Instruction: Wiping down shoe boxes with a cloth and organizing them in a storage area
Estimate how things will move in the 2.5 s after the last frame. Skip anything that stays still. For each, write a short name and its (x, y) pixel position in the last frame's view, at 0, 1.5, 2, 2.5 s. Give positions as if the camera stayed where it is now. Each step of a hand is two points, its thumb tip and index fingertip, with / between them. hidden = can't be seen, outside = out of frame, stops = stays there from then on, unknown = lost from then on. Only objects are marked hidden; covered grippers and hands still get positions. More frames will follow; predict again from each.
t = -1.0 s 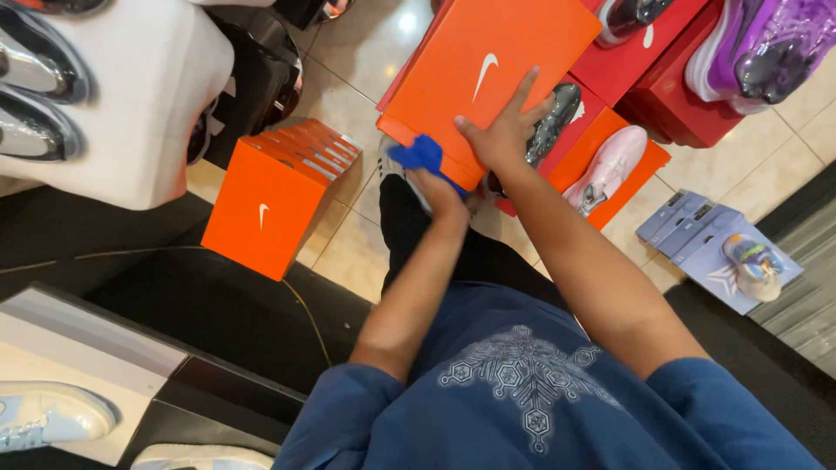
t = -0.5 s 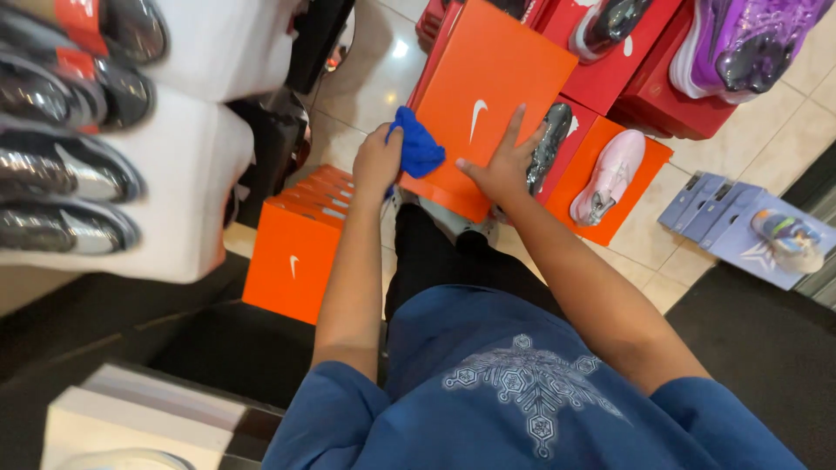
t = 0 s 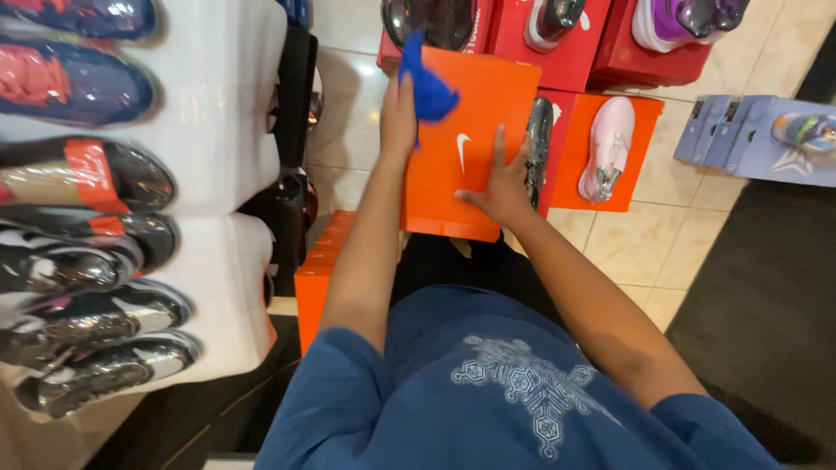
orange Nike shoe box with hinged lid: (468, 144) (493, 144) (512, 154) (518, 155)
blue cloth: (428, 86) (568, 161) (568, 175) (583, 143)
left hand: (407, 79)/(404, 72) (581, 198)/(585, 158) (574, 196)/(592, 169) (600, 184)/(609, 159)
right hand: (453, 197)/(502, 124) (573, 216)/(598, 149) (599, 229)/(618, 159) (609, 232)/(621, 161)

